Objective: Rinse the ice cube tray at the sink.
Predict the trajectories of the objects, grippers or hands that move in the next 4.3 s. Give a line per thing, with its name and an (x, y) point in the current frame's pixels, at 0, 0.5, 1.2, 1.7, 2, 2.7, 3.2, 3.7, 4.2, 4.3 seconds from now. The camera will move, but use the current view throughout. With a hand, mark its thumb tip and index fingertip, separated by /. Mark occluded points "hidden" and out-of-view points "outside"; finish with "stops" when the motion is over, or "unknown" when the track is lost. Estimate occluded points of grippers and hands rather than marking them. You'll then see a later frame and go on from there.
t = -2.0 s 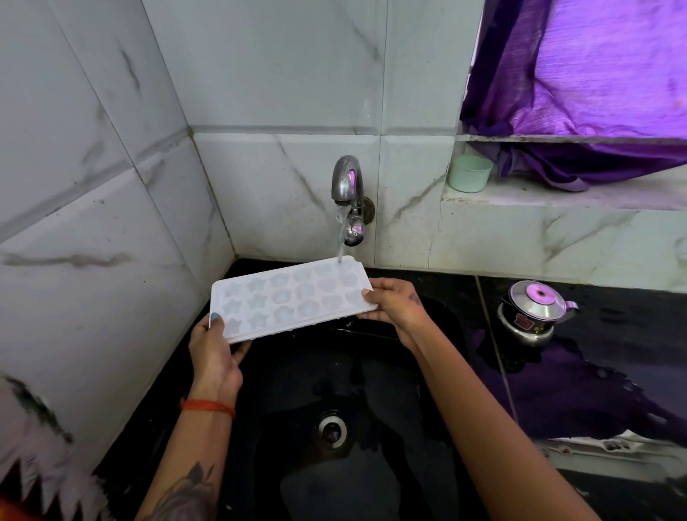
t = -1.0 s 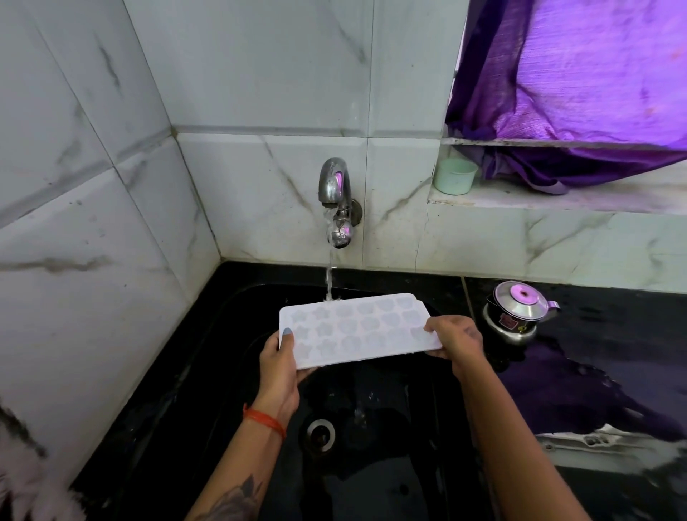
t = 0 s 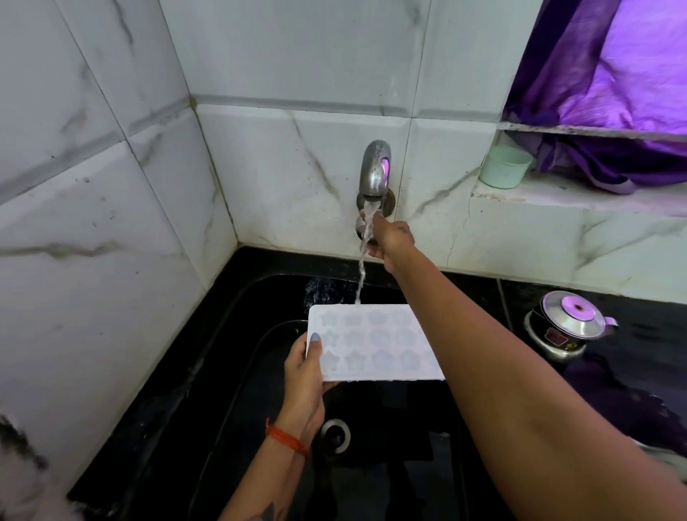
white ice cube tray: (381, 343) (380, 339) (361, 358) (359, 377) (368, 395) (375, 406) (381, 403) (382, 401) (385, 394) (385, 392)
left hand: (317, 334)/(327, 327) (317, 331)/(325, 325) (281, 353)/(291, 344) (267, 368)/(290, 368) (270, 375)/(297, 382) (269, 382)/(288, 398) (273, 376)/(287, 387) (273, 376)/(285, 388) (279, 367)/(290, 379) (280, 365)/(290, 379)
right hand: (363, 212)/(369, 229) (363, 211)/(362, 224) (410, 312)/(412, 315) (428, 343)/(421, 334) (448, 346)/(442, 381) (452, 350)/(438, 348) (458, 368)/(451, 355) (458, 384)/(446, 360) (452, 372)/(443, 343) (456, 377)/(444, 347)

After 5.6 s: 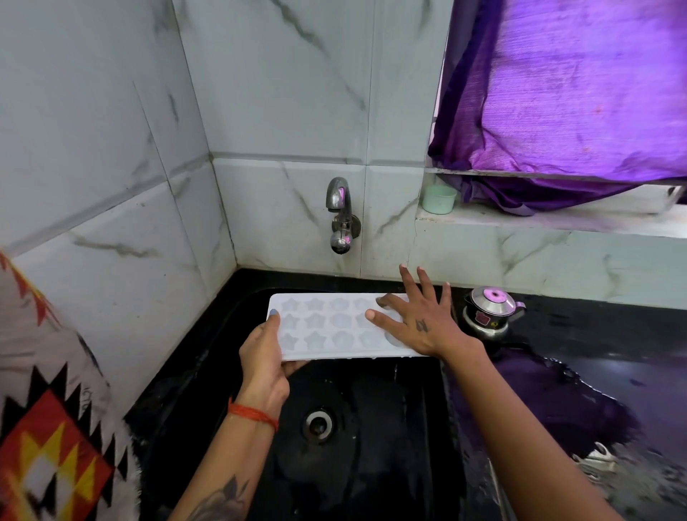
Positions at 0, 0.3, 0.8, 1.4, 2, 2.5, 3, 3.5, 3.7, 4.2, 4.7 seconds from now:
right hand: (369, 311)/(373, 303) (373, 311)/(375, 307) (370, 312)/(372, 306) (372, 317)/(374, 307) (371, 312)/(375, 307) (350, 321)/(352, 310) (347, 323)/(352, 310) (351, 327)/(355, 312) (349, 325)/(351, 309) (351, 326)/(356, 317) (329, 328)/(333, 312)

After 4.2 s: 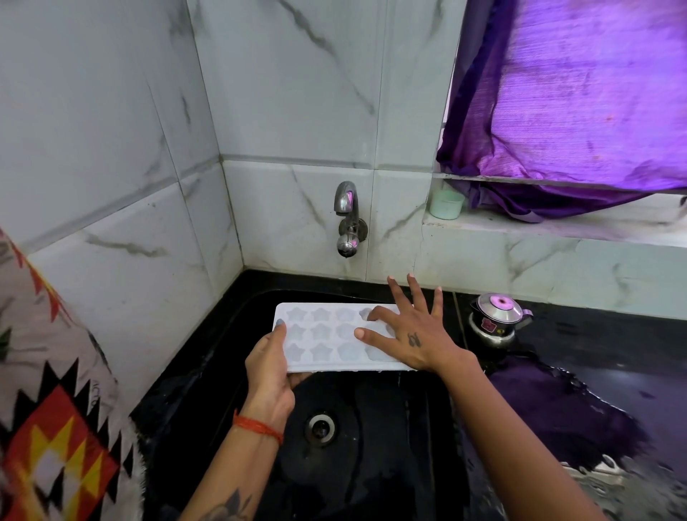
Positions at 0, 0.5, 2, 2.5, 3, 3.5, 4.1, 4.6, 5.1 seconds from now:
white ice cube tray: (357, 337) (361, 337) (362, 339) (363, 340) (369, 341) stops
left hand: (287, 317)/(295, 325) (290, 317)/(299, 322) (291, 320)/(299, 324) (293, 320)/(301, 325) (295, 319)/(303, 324) (296, 320)/(305, 325) stops
right hand: (357, 330)/(362, 320) (336, 331)/(339, 316) (334, 334)/(338, 319) (339, 336)/(343, 319) (324, 323)/(331, 307) (316, 334)/(325, 321) (315, 337)/(324, 321) (316, 331)/(322, 323) (305, 326)/(310, 314)

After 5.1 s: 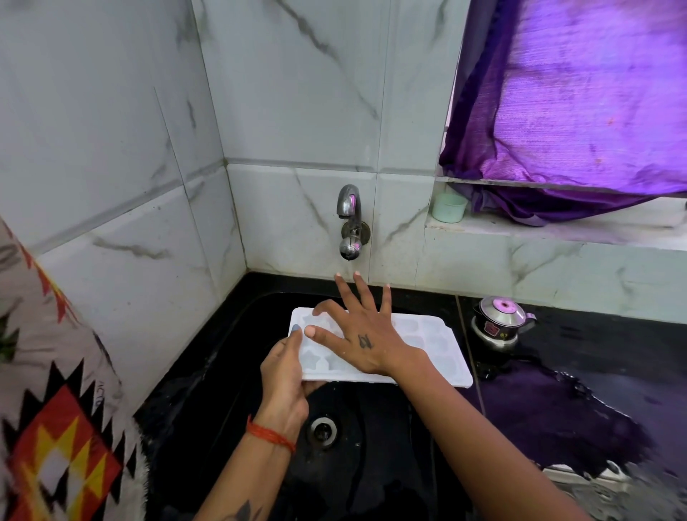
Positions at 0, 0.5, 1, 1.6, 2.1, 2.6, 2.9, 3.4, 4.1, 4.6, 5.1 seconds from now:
white ice cube tray: (376, 346) (379, 348) (378, 347) (376, 348) (358, 340) (350, 337) stops
left hand: (303, 324)/(311, 328) (304, 323)/(315, 330) (302, 323)/(315, 329) (303, 326)/(312, 332) (286, 321)/(295, 328) (280, 320)/(288, 326) stops
right hand: (307, 328)/(313, 316) (303, 335)/(308, 326) (300, 337)/(304, 324) (300, 335)/(304, 327) (370, 333)/(372, 316) (399, 335)/(400, 330) (398, 337)/(405, 334) (395, 340)/(401, 334) (394, 342)/(401, 341) (386, 339)/(388, 330) (378, 345)/(387, 337)

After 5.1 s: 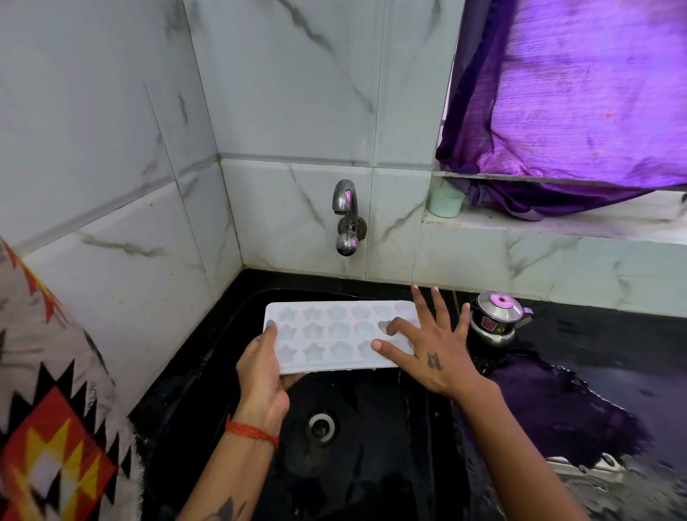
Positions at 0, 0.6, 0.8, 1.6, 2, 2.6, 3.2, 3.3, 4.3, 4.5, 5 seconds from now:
white ice cube tray: (349, 336) (349, 337) (349, 337) (350, 337) (352, 335) (354, 336) (356, 338) (355, 339) (362, 340) stops
right hand: (375, 342)/(383, 333) (373, 346)/(379, 335) (376, 344)/(383, 332) (378, 343)/(383, 331) (356, 347)/(357, 328) (355, 346)/(358, 330) (357, 351)/(366, 338) (357, 350)/(363, 336) (335, 354)/(345, 338) (335, 355)/(338, 333) (336, 356)/(345, 340)

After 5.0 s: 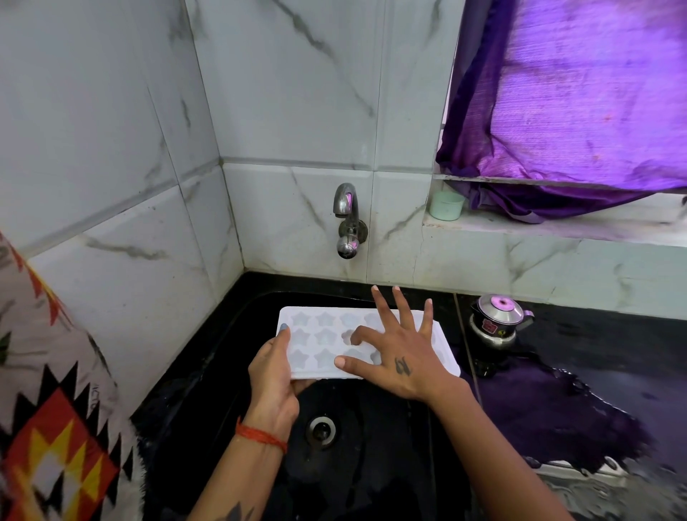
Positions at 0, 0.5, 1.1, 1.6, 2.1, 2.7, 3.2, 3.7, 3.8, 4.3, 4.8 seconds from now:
white ice cube tray: (364, 343) (363, 343) (370, 348) (370, 347) (373, 347) (372, 348) (374, 348) (372, 348) (368, 345) (350, 334) (347, 333)
left hand: (290, 322)/(298, 327) (288, 323)/(298, 328) (295, 325)/(306, 330) (296, 325)/(306, 329) (299, 325)/(311, 329) (298, 326)/(310, 330) (299, 326)/(311, 332) (297, 326)/(309, 331) (295, 325)/(305, 329) (278, 316)/(285, 322) (274, 318)/(281, 324)
right hand: (336, 358)/(346, 342) (322, 361)/(329, 329) (316, 366)/(322, 341) (312, 366)/(323, 346) (301, 353)/(306, 336) (297, 358)/(297, 339) (296, 356)/(295, 340) (293, 356)/(299, 344) (306, 356)/(306, 332) (409, 352)/(424, 351) (404, 351)/(406, 355)

